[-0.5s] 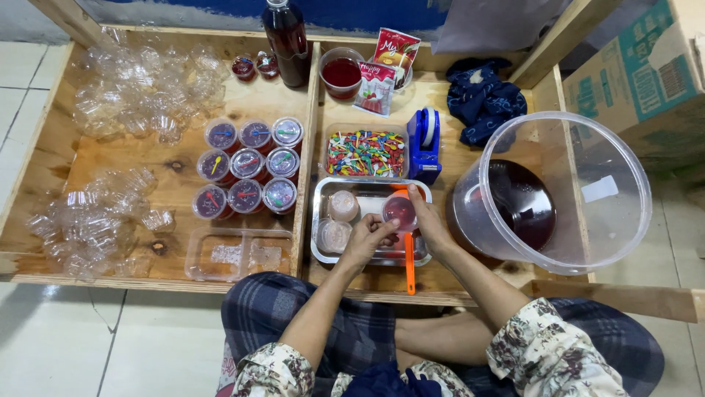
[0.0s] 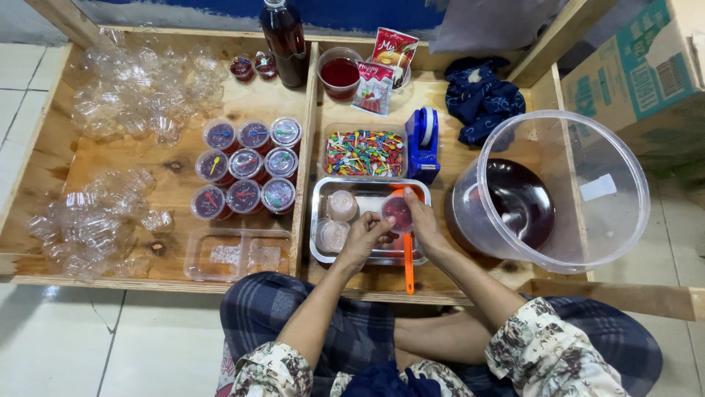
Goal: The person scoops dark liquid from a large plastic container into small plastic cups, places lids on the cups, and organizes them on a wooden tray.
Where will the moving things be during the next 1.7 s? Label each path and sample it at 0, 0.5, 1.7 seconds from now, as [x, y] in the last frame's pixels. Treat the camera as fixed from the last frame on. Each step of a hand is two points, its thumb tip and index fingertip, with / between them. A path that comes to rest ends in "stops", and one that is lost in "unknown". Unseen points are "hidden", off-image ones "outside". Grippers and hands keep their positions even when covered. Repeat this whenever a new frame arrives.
left hand: [394, 218]/[388, 219] [382, 201]/[385, 219] [391, 209]/[390, 226]

